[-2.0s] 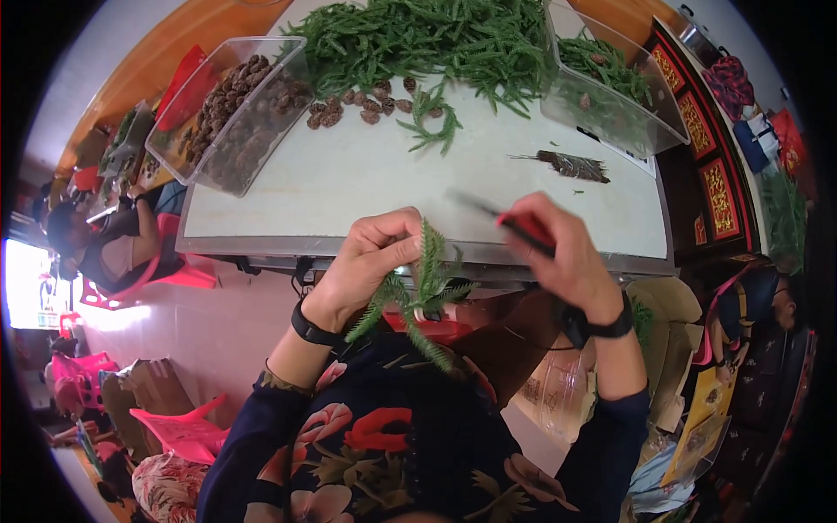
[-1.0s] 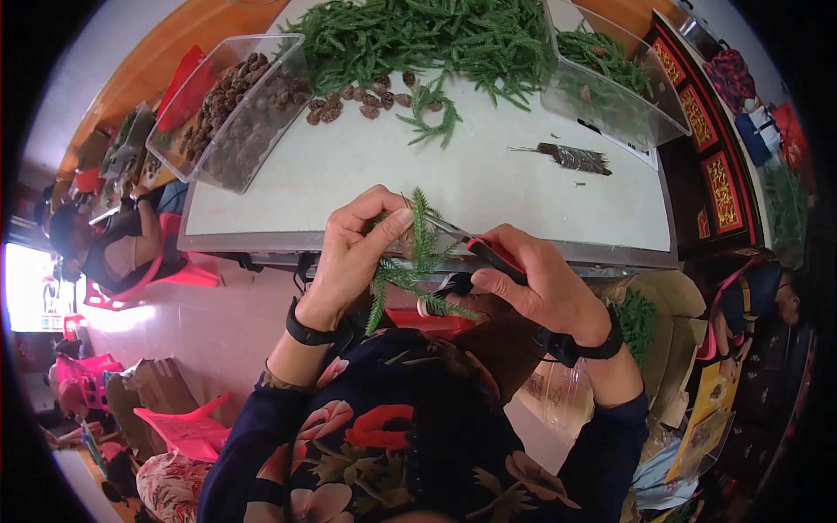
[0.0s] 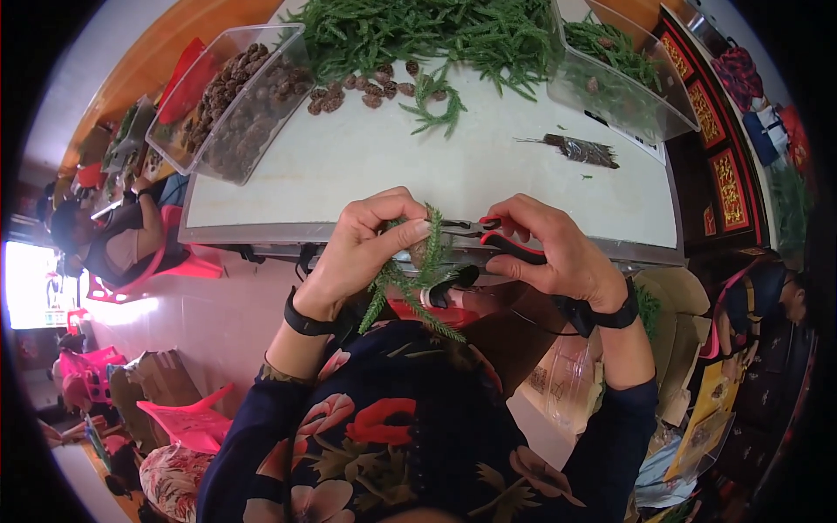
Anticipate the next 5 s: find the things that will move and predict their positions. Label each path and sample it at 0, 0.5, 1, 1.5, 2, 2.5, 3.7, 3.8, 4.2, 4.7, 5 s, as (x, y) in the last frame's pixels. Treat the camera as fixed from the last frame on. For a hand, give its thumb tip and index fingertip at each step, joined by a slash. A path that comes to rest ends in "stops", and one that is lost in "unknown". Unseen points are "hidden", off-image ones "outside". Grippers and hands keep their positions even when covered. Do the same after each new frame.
red and black needle-nose pliers: (494, 234) (496, 229) (490, 247) (497, 249) (473, 229) (484, 223) (474, 228) (473, 225) (472, 225) (483, 222) (486, 227)
green artificial pine sprig with cone: (416, 272) (416, 275) (393, 301) (399, 297) (422, 242) (417, 261) (415, 241) (414, 241) (411, 237) (406, 271) (392, 285)
left hand: (430, 231)/(425, 239) (425, 226)/(424, 235) (426, 256)/(423, 272) (434, 260)/(427, 275) (419, 208)/(416, 211) (419, 217)/(424, 217) (417, 210)/(414, 210) (413, 204)/(410, 203) (408, 204)/(408, 201) (417, 218)/(422, 217) (419, 242)/(430, 234)
right hand: (493, 272)/(496, 224) (496, 268)/(499, 220) (495, 287)/(481, 235) (495, 281)/(492, 246) (465, 252)/(492, 241) (476, 256)/(487, 218) (467, 250)/(486, 237) (467, 248)/(485, 234) (469, 250)/(487, 222) (479, 247)/(489, 212) (484, 240)/(489, 204)

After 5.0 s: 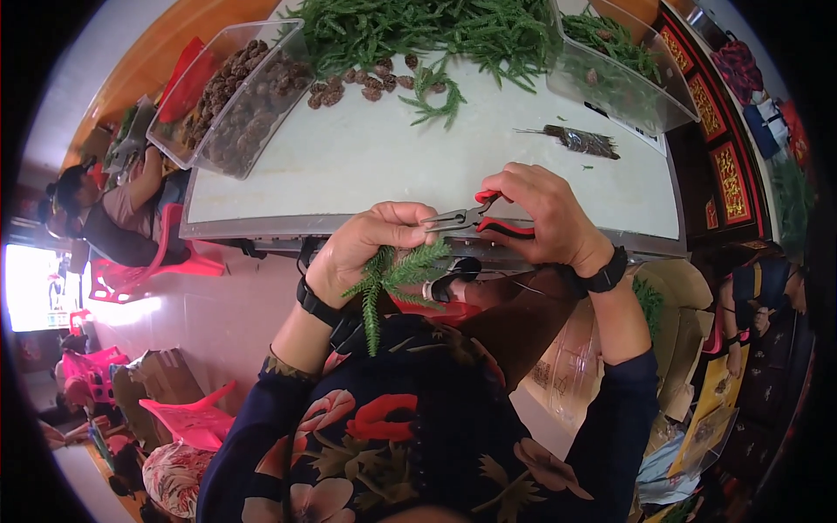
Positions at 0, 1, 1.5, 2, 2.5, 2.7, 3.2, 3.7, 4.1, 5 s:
red and black needle-nose pliers: (487, 216) (500, 202) (494, 213) (498, 209) (485, 227) (485, 228) (483, 230) (489, 215) (490, 205) (479, 226)
green artificial pine sprig with cone: (392, 275) (411, 259) (394, 274) (421, 251) (422, 242) (422, 245) (420, 251) (431, 249) (434, 245) (423, 233)
left hand: (419, 231)/(430, 223) (427, 212)/(433, 212) (422, 229)/(429, 227) (431, 223)/(431, 218) (417, 210)/(416, 204) (423, 214)/(424, 210) (424, 214)/(428, 212) (427, 214)/(437, 214) (430, 212)/(441, 210) (416, 208)/(421, 202)
right hand: (485, 229)/(489, 193) (499, 223)/(505, 189) (497, 226)/(499, 191) (498, 233)/(508, 207) (485, 250)/(502, 237) (481, 253)/(498, 237) (479, 254)/(494, 240) (498, 232)/(514, 217) (517, 200)/(524, 188) (476, 254)/(482, 246)

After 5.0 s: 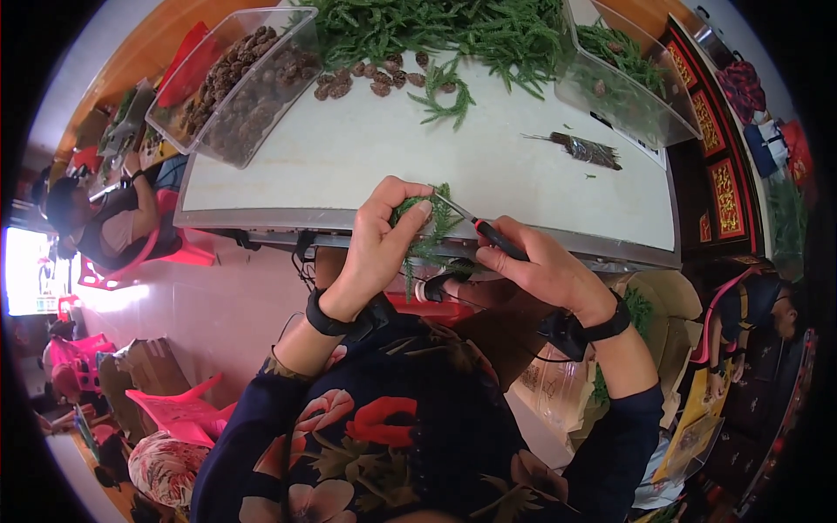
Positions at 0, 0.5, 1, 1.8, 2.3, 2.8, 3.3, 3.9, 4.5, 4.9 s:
red and black needle-nose pliers: (485, 229) (483, 229) (484, 231) (489, 231) (485, 228) (478, 226) (510, 194) (519, 182) stops
green artificial pine sprig with cone: (429, 233) (428, 241) (430, 248) (430, 247) (425, 247) (423, 242) (426, 238) (437, 275) (445, 268) (447, 290)
left hand: (423, 206)/(428, 201) (426, 209)/(430, 207) (429, 212)/(433, 210) (432, 209)/(439, 211) (429, 209)/(436, 209) (426, 208)/(427, 208) (424, 205)/(429, 199) (451, 242)/(453, 214) (448, 266)/(454, 245) (421, 244)/(426, 226)
right hand: (482, 257)/(486, 249) (480, 257)/(480, 238) (483, 262)/(485, 234) (481, 259)/(487, 244) (483, 254)/(498, 237) (480, 251)/(497, 232) (504, 219)/(523, 190) (449, 240)/(456, 227) (460, 237)/(460, 237) (468, 261)/(466, 263)

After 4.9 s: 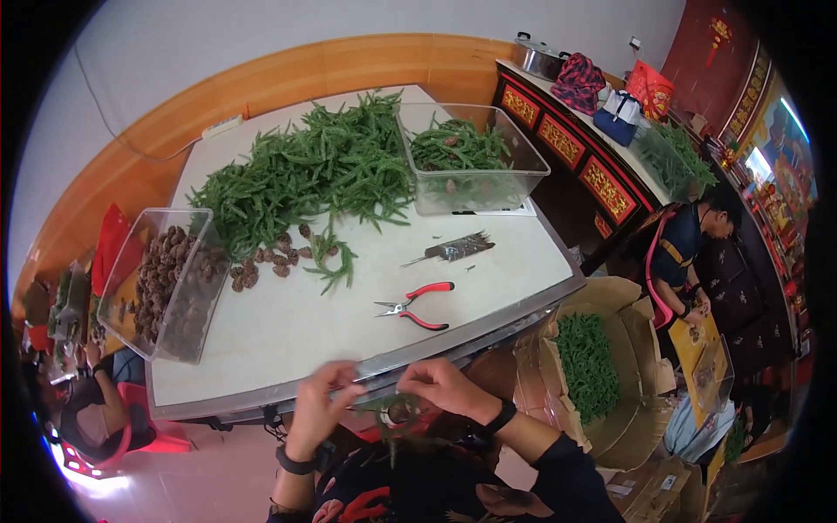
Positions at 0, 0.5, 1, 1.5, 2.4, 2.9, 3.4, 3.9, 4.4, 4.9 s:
green artificial pine sprig with cone: (395, 413) (477, 133) hidden hidden hidden hidden hidden hidden hidden hidden
left hand: (358, 388)/(356, 373) (286, 351)/(282, 351) (271, 353)/(269, 354) (225, 362)/(226, 374) (225, 358)/(221, 360) (237, 355)/(235, 354) (235, 350)/(232, 348) (236, 346)/(231, 347) (236, 347)/(232, 349) (239, 350)/(235, 354)
right hand: (401, 384)/(401, 386) (483, 241)/(472, 249) (490, 269)/(488, 281) (485, 277)/(490, 292) (489, 271)/(498, 285) (483, 269)/(498, 281) (480, 262)/(496, 275) stops

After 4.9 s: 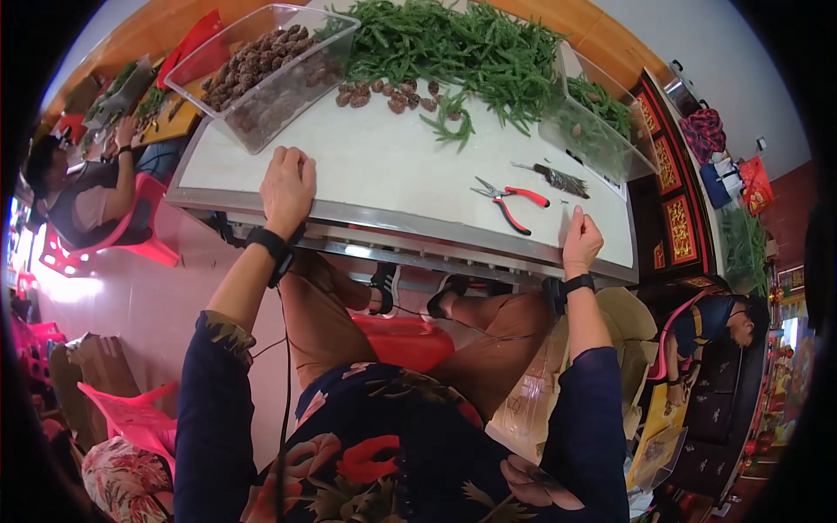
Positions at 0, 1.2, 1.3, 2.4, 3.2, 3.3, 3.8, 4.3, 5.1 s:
small brown pine cone: (396, 106) (396, 106) (396, 106) (396, 98) (404, 179) (393, 193) (381, 215) (364, 223) (394, 237)
thin piece of wire: hidden hidden hidden hidden (567, 203) (548, 206) (402, 232) (384, 235) (407, 236)
left hand: (309, 160)/(301, 163) (311, 166)/(304, 170) (311, 165)/(304, 169) (386, 124)/(389, 113) (402, 188)/(403, 163) (389, 205)/(390, 178) (386, 234)/(375, 196) (374, 241)/(359, 206) (389, 249)/(389, 227)
right hand: (578, 207)/(577, 230) (516, 163)/(518, 165) (519, 155)/(519, 157) (579, 212)/(577, 199) (568, 213)/(568, 202) (540, 214)/(540, 203) (422, 239)/(424, 232) (399, 243)/(405, 235) (411, 242)/(421, 215)

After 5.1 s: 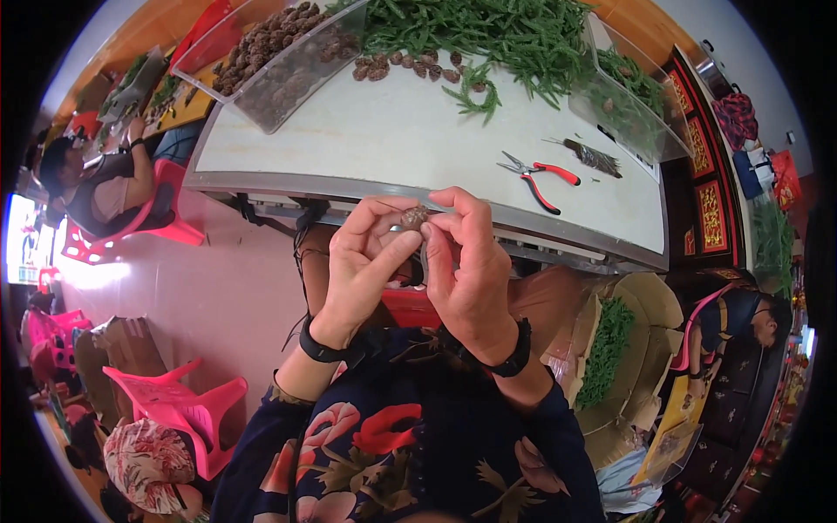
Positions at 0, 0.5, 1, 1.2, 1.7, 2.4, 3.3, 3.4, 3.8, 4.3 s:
small brown pine cone: (413, 218) (379, 212) (382, 215) (377, 215) (372, 220) (380, 241) (410, 263) (408, 260) (402, 254) (409, 259)
thin piece of wire: (429, 216) (400, 225) (399, 225) (394, 226) (395, 222) (402, 231) (398, 232) (398, 232) (412, 218) (417, 231)
left hand: (410, 229)/(411, 206) (361, 202)/(376, 196) (356, 204)/(375, 195) (352, 206)/(372, 196) (347, 209)/(370, 204) (361, 230)/(381, 222) (403, 251)/(401, 248) (405, 249)/(403, 241) (400, 241)/(392, 213) (406, 240)/(415, 235)
right hand: (433, 223)/(443, 194) (412, 239)/(416, 225) (408, 229)/(408, 222) (403, 233)/(401, 227) (402, 232)/(397, 228) (419, 228)/(419, 223) (418, 234)/(421, 222) (412, 234)/(416, 224) (430, 219)/(429, 215) (417, 241)/(418, 244)

